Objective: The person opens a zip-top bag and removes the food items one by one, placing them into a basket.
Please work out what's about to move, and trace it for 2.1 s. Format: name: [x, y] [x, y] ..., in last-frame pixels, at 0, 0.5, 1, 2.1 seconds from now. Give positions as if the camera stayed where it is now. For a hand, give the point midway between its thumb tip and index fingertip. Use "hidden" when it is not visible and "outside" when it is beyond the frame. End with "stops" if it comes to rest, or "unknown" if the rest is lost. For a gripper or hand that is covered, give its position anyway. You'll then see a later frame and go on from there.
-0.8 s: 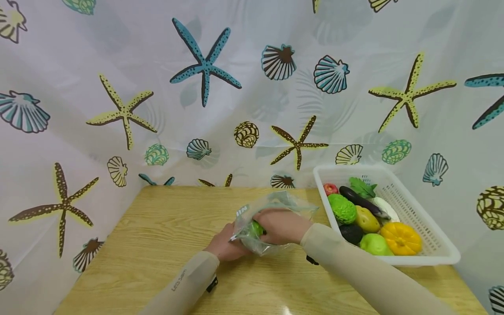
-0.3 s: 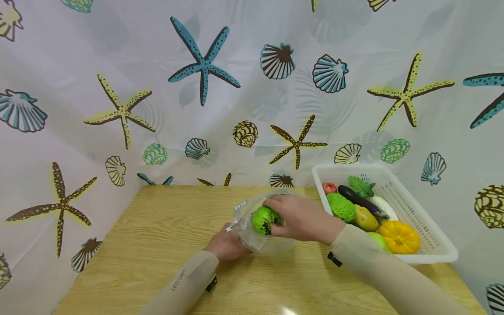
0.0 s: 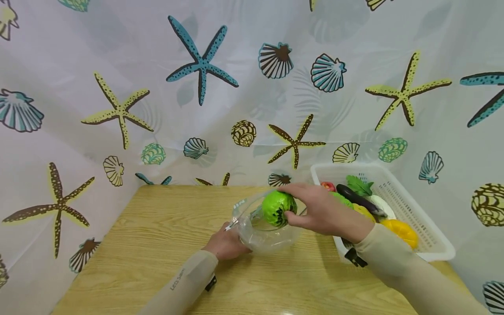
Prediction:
green artichoke: [278, 208] [327, 202] [363, 223] [356, 240]
left hand: [254, 232] [254, 233] [254, 232] [254, 218]
right hand: [281, 199] [328, 193] [357, 213] [351, 224]

